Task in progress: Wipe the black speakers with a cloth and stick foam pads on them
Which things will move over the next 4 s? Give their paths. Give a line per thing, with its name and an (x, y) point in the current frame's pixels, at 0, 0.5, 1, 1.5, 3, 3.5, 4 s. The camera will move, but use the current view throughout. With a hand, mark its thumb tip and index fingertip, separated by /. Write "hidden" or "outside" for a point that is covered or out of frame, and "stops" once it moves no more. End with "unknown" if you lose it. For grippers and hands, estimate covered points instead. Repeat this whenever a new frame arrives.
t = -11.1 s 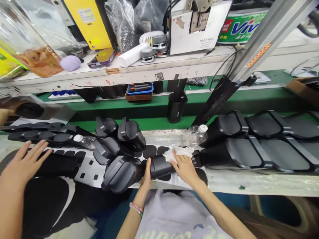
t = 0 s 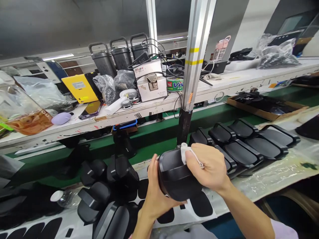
black Merkury speaker with handle: (178, 176) (172, 190) (179, 193) (171, 190) (161, 170) (157, 178) (163, 170)
white wiping cloth: (188, 155) (154, 153) (179, 162) (194, 139) hidden hidden (189, 174)
right hand: (188, 150)/(201, 171) (165, 158)/(155, 148) (167, 143)/(187, 157) (201, 127)/(196, 125) unknown

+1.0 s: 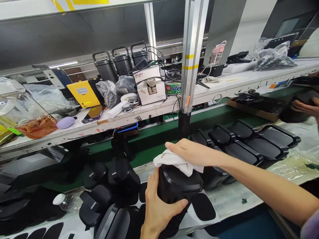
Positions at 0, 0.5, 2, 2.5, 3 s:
black Merkury speaker with handle: (178, 193) (170, 189) (161, 170) (157, 178) (163, 170)
white wiping cloth: (177, 161) (192, 139) hidden hidden (189, 175)
left hand: (181, 197)/(159, 164) (175, 198)/(155, 166) (166, 177)/(140, 157) (148, 171)/(142, 156) (137, 173)/(135, 153)
right hand: (165, 143)/(185, 157) (199, 128)/(193, 125) unknown

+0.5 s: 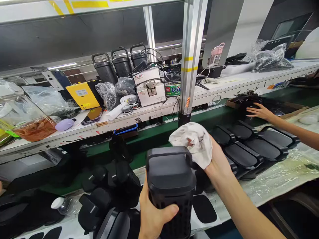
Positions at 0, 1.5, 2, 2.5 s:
black Merkury speaker with handle: (171, 193) (161, 173) (157, 181) (163, 173)
white wiping cloth: (192, 141) hidden hidden (189, 177)
left hand: (176, 202)/(156, 169) (167, 180)/(141, 159) (149, 175)/(142, 159) (137, 177)/(135, 155)

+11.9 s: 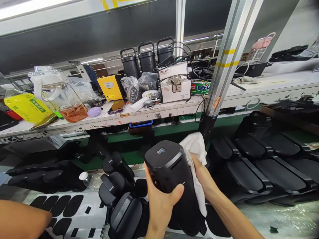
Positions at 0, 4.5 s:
black Merkury speaker with handle: (177, 189) (185, 164)
left hand: (180, 180)/(149, 159) (154, 158)/(160, 148)

